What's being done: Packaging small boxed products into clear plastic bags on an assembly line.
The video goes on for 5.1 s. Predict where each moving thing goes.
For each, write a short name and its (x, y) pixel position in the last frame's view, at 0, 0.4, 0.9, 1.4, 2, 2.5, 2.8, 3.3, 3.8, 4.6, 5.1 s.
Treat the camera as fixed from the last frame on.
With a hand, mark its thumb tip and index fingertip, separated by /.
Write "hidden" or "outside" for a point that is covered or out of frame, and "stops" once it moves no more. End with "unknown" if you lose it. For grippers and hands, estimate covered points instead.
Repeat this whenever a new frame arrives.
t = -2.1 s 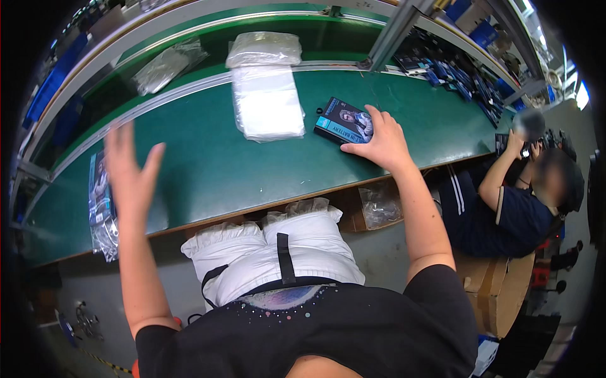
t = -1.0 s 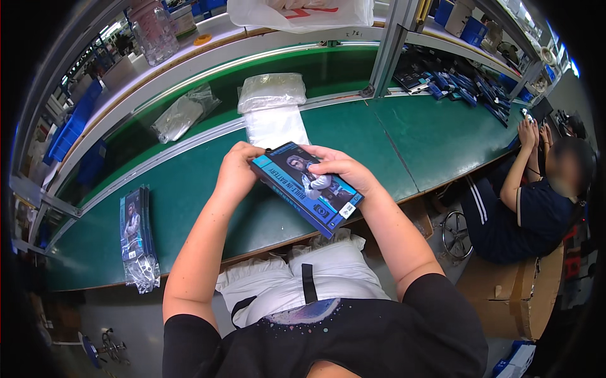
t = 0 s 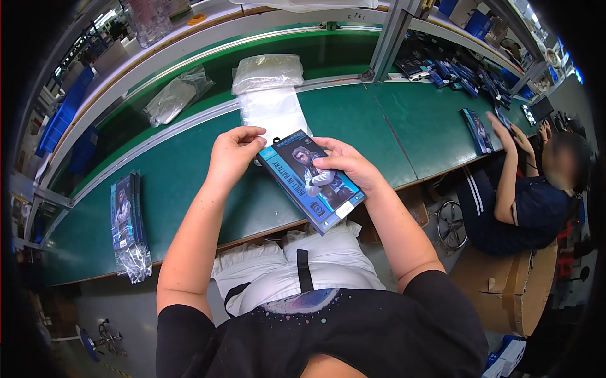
blue battery product box: (311, 180) (301, 178) (298, 190) (291, 111) (310, 164) (249, 192) (92, 182) (123, 207) (118, 210) stops
clear plastic bag: (273, 118) (273, 117) (279, 135) (293, 123) (307, 171) (244, 198) (93, 187) (123, 221) stops
blue battery product box: (476, 130) (476, 130) (476, 130) (476, 130) (476, 130) (476, 130) (476, 130) (476, 129) (388, 151) (364, 158) (299, 185)
left hand: (261, 138)/(262, 134) (253, 147)/(259, 135) (264, 154)/(262, 148) (304, 188)/(319, 175) (270, 199)/(283, 181) (207, 229)/(216, 190) (112, 211)/(96, 194) (139, 195)/(127, 178) (261, 161)/(268, 155) (266, 154)/(267, 149) (265, 156)/(269, 146)
right hand: (317, 162)/(306, 144) (306, 162)/(310, 131) (303, 173)/(312, 171) (326, 161)/(333, 115) (300, 214)/(288, 188) (348, 140)/(341, 148) (396, 124)/(392, 126) (465, 138)/(479, 135) (374, 173)/(388, 145) (372, 144)/(336, 154) (312, 161)/(294, 148)

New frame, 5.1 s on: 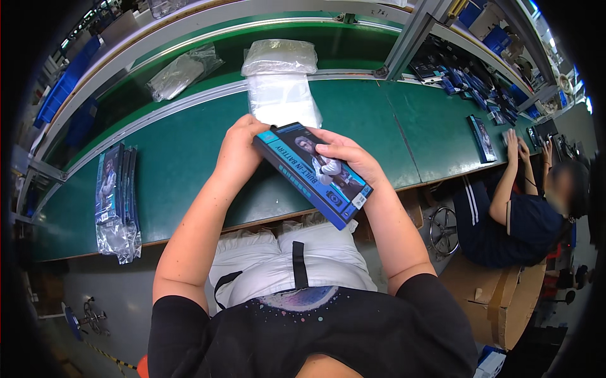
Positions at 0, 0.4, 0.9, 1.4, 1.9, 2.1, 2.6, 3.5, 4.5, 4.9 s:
blue battery product box: (312, 174) (317, 178) (309, 182) (286, 203) (277, 130) (389, 165) (306, 174) (112, 184) (103, 180) (103, 180)
clear plastic bag: (283, 104) (282, 106) (282, 108) (276, 137) (289, 126) (394, 164) (301, 177) (112, 196) (106, 195) (106, 195)
blue battery product box: (482, 139) (482, 139) (482, 139) (482, 139) (482, 139) (482, 139) (482, 139) (482, 139) (389, 136) (397, 142)
left hand: (270, 141)/(275, 131) (264, 142)/(270, 133) (258, 145)/(267, 133) (263, 148)/(271, 144) (311, 183)/(323, 164) (321, 197)/(342, 188) (278, 207)/(285, 167) (110, 188)/(100, 172) (263, 147)/(274, 138) (272, 134)/(277, 123)
right hand: (321, 151)/(301, 136) (319, 156)/(312, 136) (313, 157)/(314, 140) (300, 177)/(309, 167) (318, 181)/(339, 118) (411, 163)/(406, 155) (346, 188)/(337, 179) (452, 130)/(452, 130) (381, 164)/(397, 131) (416, 133)/(374, 125)

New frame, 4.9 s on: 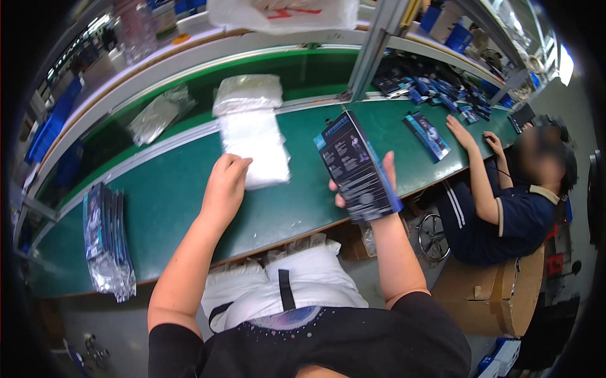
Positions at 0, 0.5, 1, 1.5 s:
blue battery product box: (358, 166) (286, 216) (287, 212) (283, 210)
left hand: (246, 172)/(249, 161) (252, 173)/(253, 165) (237, 178)/(240, 169) (247, 191)/(243, 174)
right hand: (380, 152)/(339, 150) (289, 184)/(269, 172) (291, 189)/(278, 173) (294, 188)/(296, 185)

